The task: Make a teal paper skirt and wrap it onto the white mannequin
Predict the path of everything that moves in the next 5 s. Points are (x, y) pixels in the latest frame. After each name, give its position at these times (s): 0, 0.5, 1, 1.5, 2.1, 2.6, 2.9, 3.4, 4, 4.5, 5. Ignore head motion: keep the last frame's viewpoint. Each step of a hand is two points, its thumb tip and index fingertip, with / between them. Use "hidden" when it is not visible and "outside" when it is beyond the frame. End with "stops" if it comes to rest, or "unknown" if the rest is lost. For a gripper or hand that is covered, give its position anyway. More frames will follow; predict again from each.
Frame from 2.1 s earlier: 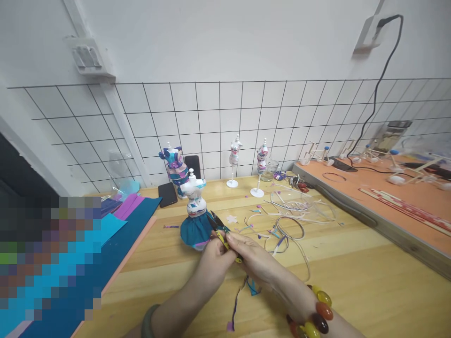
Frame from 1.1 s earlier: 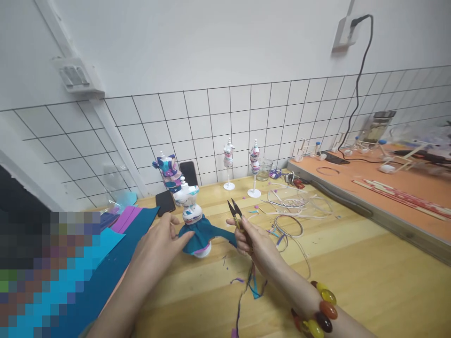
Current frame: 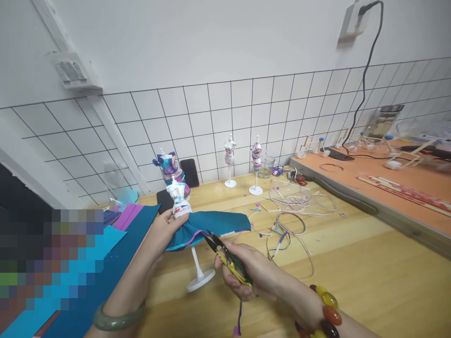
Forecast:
white mannequin with teal skirt: (183, 215) (185, 214) (186, 211) (188, 212) (201, 221) (204, 222) (199, 221) (187, 216) (189, 216) stops
yellow-handled thread snips: (227, 257) (228, 257) (226, 254) (268, 203) (262, 207) (262, 205) (264, 204) (229, 265) (230, 263) (231, 260) (230, 257)
left hand: (192, 212)/(190, 209) (193, 212)/(190, 205) (192, 210)/(181, 205) (191, 210)/(182, 206) (203, 220)/(193, 222) (207, 225)/(206, 226) (206, 227)/(202, 223) (196, 219)/(192, 217) (199, 221)/(196, 214) (203, 224)/(201, 213) (201, 222)/(200, 212)
right hand: (223, 240)/(215, 266) (225, 237)/(216, 262) (225, 236)/(218, 261) (249, 213)/(257, 213) (249, 218)/(261, 218) (250, 215)/(259, 215) (252, 207)/(256, 215) (223, 246)/(219, 272) (222, 241)/(215, 265) (225, 237)/(217, 260) (224, 237)/(221, 260)

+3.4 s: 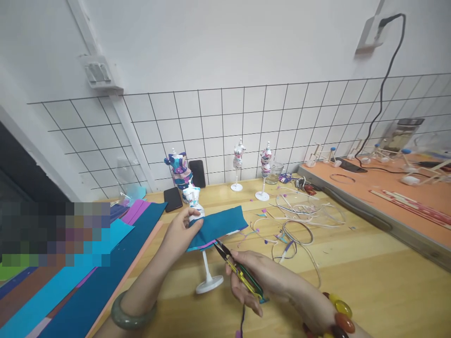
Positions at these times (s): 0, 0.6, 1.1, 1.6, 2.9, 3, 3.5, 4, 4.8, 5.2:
white mannequin with teal skirt: (197, 215) (199, 215) (203, 215) (202, 215) (208, 215) stops
yellow-handled thread snips: (236, 268) (237, 265) (239, 262) (238, 260) (240, 255) (239, 255) (239, 254) stops
left hand: (205, 219)/(201, 216) (208, 221)/(205, 214) (212, 225)/(210, 214) (210, 222)/(209, 212) (214, 226)/(215, 214) stops
right hand: (230, 248)/(226, 274) (231, 243)/(222, 266) (233, 239)/(225, 262) (232, 240)/(228, 262) (233, 235)/(227, 257) (233, 236)/(227, 257) (233, 235)/(226, 255) (235, 233)/(228, 256) stops

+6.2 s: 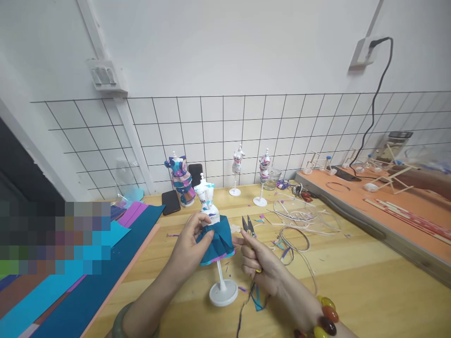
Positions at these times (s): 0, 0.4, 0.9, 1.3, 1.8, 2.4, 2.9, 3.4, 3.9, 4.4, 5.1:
white mannequin with teal skirt: (211, 220) (210, 221) (211, 223) (208, 224) (207, 226) (200, 220) (204, 221) stops
yellow-handled thread snips: (252, 238) (248, 240) (261, 227) (265, 226) (252, 231) (228, 255) (229, 256) (231, 253) stops
left hand: (212, 231)/(210, 225) (214, 228)/(202, 217) (215, 227)/(202, 212) (213, 228)/(198, 205) (213, 233)/(205, 211) (206, 224)/(197, 205) stops
right hand: (242, 229)/(235, 242) (240, 232)/(247, 251) (248, 226)/(263, 244) (248, 226)/(264, 243) (244, 226)/(254, 244) (231, 241)/(222, 264) (230, 241)/(223, 263) (233, 237)/(235, 272) (232, 240)/(238, 271) (233, 238)/(240, 267) (233, 240)/(240, 266)

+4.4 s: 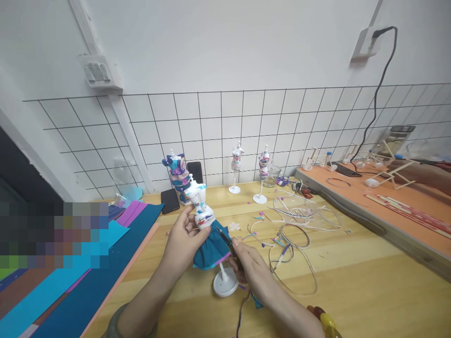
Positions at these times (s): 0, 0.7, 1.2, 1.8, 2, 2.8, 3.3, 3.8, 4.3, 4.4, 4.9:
white mannequin with teal skirt: (205, 221) (206, 221) (207, 222) (208, 223) (209, 223) (216, 234) (209, 234) (211, 235) (216, 233) (217, 234) (224, 241)
yellow-handled thread snips: (232, 251) (232, 250) (232, 249) (231, 247) (232, 246) (247, 231) (250, 229) (266, 222) (247, 237) stops
teal paper offcut: hidden hidden hidden hidden hidden (242, 269) (241, 262) (261, 255) (268, 256) (276, 258) (276, 258)
left hand: (212, 223)/(198, 204) (213, 224)/(198, 204) (213, 225)/(200, 204) (215, 228)/(202, 205) (215, 228)/(201, 205) (217, 239)/(217, 215) (211, 240)/(210, 215) (213, 241)/(213, 218) (219, 239)/(216, 215) (222, 240)/(217, 215) (229, 253)/(226, 217)
right hand: (232, 237)/(239, 266) (232, 238)/(240, 264) (232, 237)/(242, 262) (232, 238)/(241, 259) (231, 237)/(237, 259) (237, 229)/(240, 246) (240, 245)/(250, 246) (258, 229)/(266, 231) (242, 241)/(244, 238) (236, 238)/(233, 233) (226, 248)/(217, 243)

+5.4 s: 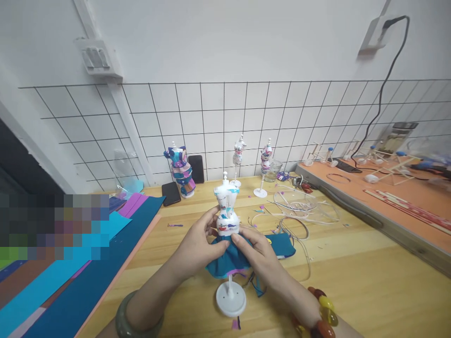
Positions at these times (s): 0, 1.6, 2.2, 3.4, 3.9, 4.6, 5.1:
white mannequin with teal skirt: (228, 231) (230, 229) (209, 214) (211, 216) (227, 228) (232, 229) (243, 221)
left hand: (231, 240)/(229, 206) (230, 230)/(233, 234) (214, 211)/(212, 205) (217, 212)/(214, 208) (232, 226)/(227, 217) (230, 220)/(232, 220) (227, 219)/(225, 210)
right hand: (233, 234)/(222, 233) (231, 234)/(221, 247) (244, 238)/(238, 215) (235, 253)/(228, 240) (230, 238)/(224, 231) (234, 238)/(225, 230) (245, 227)/(240, 233)

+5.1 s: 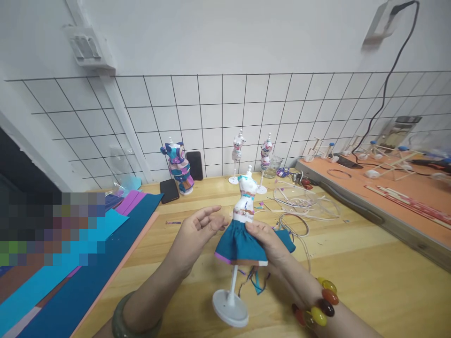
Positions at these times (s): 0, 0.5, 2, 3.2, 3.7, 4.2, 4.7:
left hand: (225, 217)/(223, 207) (230, 239)/(244, 231) (228, 233)/(231, 225) (226, 224)/(223, 209) (232, 236)/(223, 203) (224, 248)/(241, 248) (231, 247)/(242, 250)
right hand: (244, 225)/(239, 231) (250, 217)/(244, 219) (248, 216)/(237, 216) (244, 228)/(237, 217) (243, 220)/(237, 215) (243, 215)/(237, 221) (248, 215)/(240, 226)

